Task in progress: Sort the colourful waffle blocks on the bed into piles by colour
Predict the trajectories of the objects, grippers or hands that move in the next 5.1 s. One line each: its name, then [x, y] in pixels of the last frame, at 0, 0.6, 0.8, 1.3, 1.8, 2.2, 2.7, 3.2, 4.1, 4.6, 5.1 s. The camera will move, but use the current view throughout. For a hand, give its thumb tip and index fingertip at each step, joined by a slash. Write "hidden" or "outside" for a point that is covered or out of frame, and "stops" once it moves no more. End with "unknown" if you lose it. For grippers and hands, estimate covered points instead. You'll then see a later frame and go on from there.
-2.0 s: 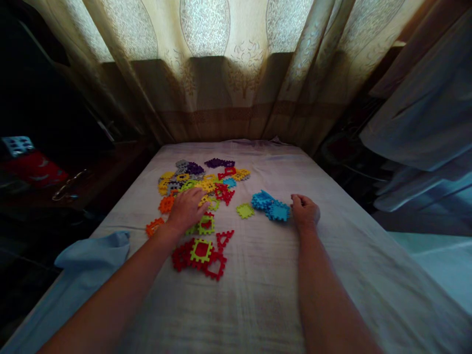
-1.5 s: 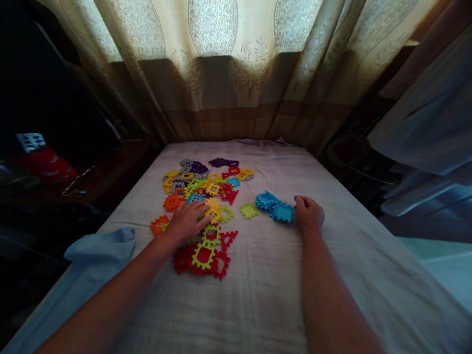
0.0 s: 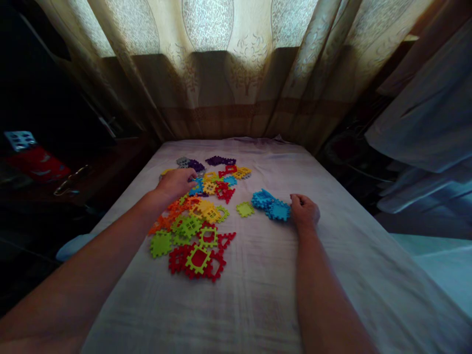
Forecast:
blue waffle block: [197, 187] [262, 195] [263, 197] [263, 197] [263, 197] [263, 197] hidden hidden hidden hidden hidden
light blue waffle block: [230, 180] [230, 180] [230, 180] [230, 180] [232, 182] [234, 182] [260, 193] hidden hidden hidden hidden
pile of blue waffle blocks: [271, 206] [271, 206] [271, 206] [271, 206] [271, 206] [271, 206] [271, 206] [266, 200] [286, 166] [295, 168] [291, 167]
solid green square block: [245, 209] [245, 209] [246, 209] [248, 207] [229, 213] stops
left hand: [196, 184]/[196, 180] [262, 196]/[260, 186] [266, 203]/[259, 188] [251, 214]/[250, 198] [233, 187]/[232, 186] [234, 185]/[232, 179] [263, 201]/[259, 187] [214, 227]/[217, 214] [175, 222]/[178, 215] [177, 222]/[181, 216] [172, 220]/[176, 214]
right hand: [292, 195]/[290, 197] [294, 193]/[289, 195] [293, 192]/[288, 192] [301, 191]/[291, 191] [299, 191]/[290, 192] [297, 191]/[288, 192] [297, 191]/[288, 192] [259, 212]/[262, 196] [275, 167]/[280, 162] [265, 164]/[268, 155] [215, 176]/[216, 177]

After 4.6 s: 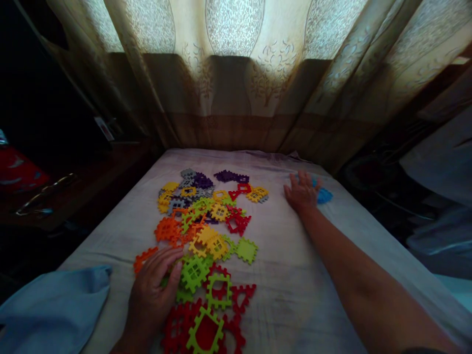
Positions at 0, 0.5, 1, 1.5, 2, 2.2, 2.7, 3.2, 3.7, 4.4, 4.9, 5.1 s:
green square frame block: [205, 332] [205, 332] [205, 332] [205, 332] [205, 332] [218, 307] [285, 282] [307, 275] [317, 284] hidden hidden hidden
solid green square block: [246, 251] [246, 251] [246, 251] [246, 251] [246, 251] [246, 251] [246, 251] [246, 251] [263, 285] [309, 273] [307, 287] [316, 286]
bunch of purple and grey blocks: [201, 182] [201, 182] [203, 183] [200, 195] [222, 207] stops
bunch of red waffle blocks: [203, 332] [203, 332] [203, 332] [203, 332] [203, 332] [196, 323] outside stops
left hand: [178, 264]/[184, 253] [171, 262]/[178, 251] [164, 263]/[171, 249] [163, 260]/[168, 247] [171, 265]/[180, 250] [178, 286]/[188, 269] [178, 324]/[186, 303] outside/[223, 320] [203, 349]/[202, 347] [194, 340]/[192, 342] [172, 321]/[173, 324] [156, 306]/[162, 309]
right hand: [284, 184]/[288, 174] [226, 196]/[226, 195] [197, 166]/[209, 162] [188, 198]/[194, 189] [202, 307]/[206, 267] [209, 337]/[212, 296] [275, 285]/[277, 259] [302, 277]/[303, 259] [265, 291]/[263, 270] [303, 274]/[304, 255] [295, 277]/[294, 258] [240, 289]/[235, 268]

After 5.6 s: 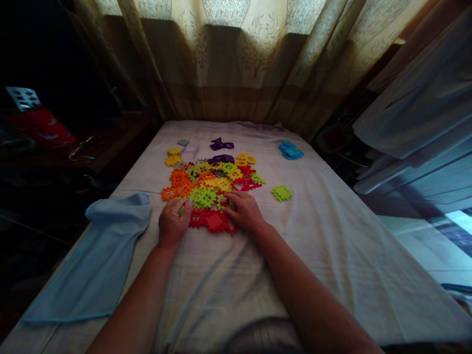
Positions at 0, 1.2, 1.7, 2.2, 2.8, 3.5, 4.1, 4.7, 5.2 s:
green arch frame block: [222, 203] [285, 192] [285, 192] [285, 192] [285, 192] hidden hidden hidden hidden
green window block: [204, 198] [204, 198] [204, 198] [202, 198] [250, 178] [289, 187] [286, 190] [286, 190] hidden
solid green square block: hidden hidden hidden hidden hidden hidden [181, 207] [196, 208] [286, 184]
left hand: [189, 202]/[191, 208] [186, 202]/[189, 207] [184, 201]/[187, 207] [182, 199]/[186, 203] [184, 200]/[186, 205] [184, 200]/[186, 202] [184, 210]/[177, 198] [192, 203]/[189, 195] [183, 206]/[177, 196]
right hand: [225, 208]/[222, 196] [298, 190]/[294, 186] [258, 190]/[252, 187] [207, 206]/[208, 193] [247, 184]/[251, 177] [288, 186]/[293, 182] [225, 194]/[222, 191] [203, 205]/[199, 203] [294, 181]/[290, 179]

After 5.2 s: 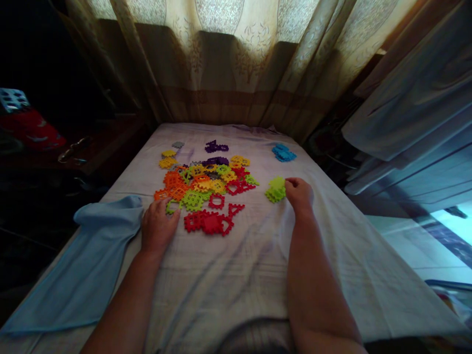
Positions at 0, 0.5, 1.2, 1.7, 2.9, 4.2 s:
green waffle block: [173, 207] [176, 208] [179, 204] [220, 189] [276, 198] hidden
green cut-out block: [194, 200] [194, 200] [194, 200] [194, 200] [203, 198] [261, 178]
left hand: [176, 209]/[170, 199] [181, 209]/[173, 197] [186, 209]/[178, 192] [202, 215]/[197, 196] [194, 214]/[194, 201] [215, 232]/[216, 216]
right hand: [285, 183]/[282, 181] [292, 186]/[292, 184] [230, 185]/[226, 186] [229, 191]/[225, 188] [217, 196]/[213, 191] [270, 172]/[265, 175]

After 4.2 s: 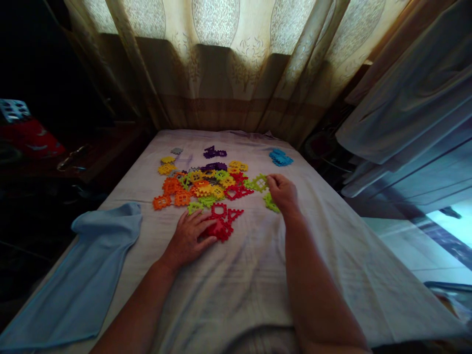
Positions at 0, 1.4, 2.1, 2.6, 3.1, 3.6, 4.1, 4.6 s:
green cut-out block: [260, 183] [277, 199] hidden hidden hidden hidden hidden hidden
green lattice block: [206, 203] [206, 202] [249, 186] [267, 198] [268, 198] [268, 198] hidden hidden
green window block: [195, 207] [195, 207] [195, 207] [195, 207] [195, 207] [197, 210] [240, 182] [272, 192]
bunch of red waffle blocks: [217, 228] [204, 231] [209, 231] stops
left hand: [214, 238]/[215, 221] [178, 218]/[179, 210] [196, 226]/[194, 215] [195, 224]/[193, 215] [198, 227]/[197, 217] [195, 226]/[188, 210] [196, 225]/[193, 209] [208, 236]/[204, 216]
right hand: [268, 178]/[263, 180] [208, 208]/[211, 203] [254, 184]/[252, 183] [274, 189]/[273, 190] [210, 205]/[210, 202] [198, 213]/[203, 206] [246, 182]/[244, 182] [280, 184]/[279, 186]

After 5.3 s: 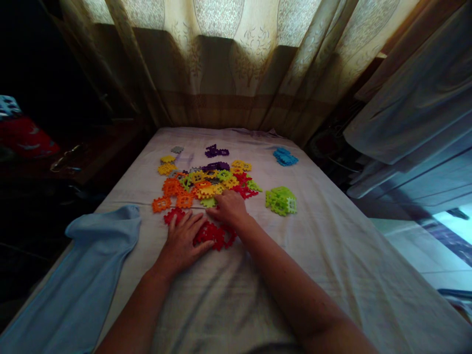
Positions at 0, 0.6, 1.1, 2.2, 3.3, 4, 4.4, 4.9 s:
small solid green block: [209, 203] [208, 203] [224, 206] [284, 194] [282, 197] hidden hidden hidden
green waffle piece: hidden hidden hidden [233, 180] [225, 192] [244, 182] [290, 190] hidden
bunch of red waffle blocks: [212, 235] [212, 235] [212, 235] [212, 235] [220, 230] stops
left hand: [212, 240]/[207, 218] [209, 237]/[206, 217] [211, 238]/[206, 218] [211, 235]/[209, 214] [212, 214]/[211, 203] [211, 216]/[212, 209] stops
right hand: [208, 209]/[216, 202] [209, 208]/[217, 199] [229, 209]/[232, 198] [289, 192]/[296, 192] [223, 202]/[224, 193] [244, 183]/[240, 185] [299, 188]/[294, 189] [274, 184]/[271, 181]

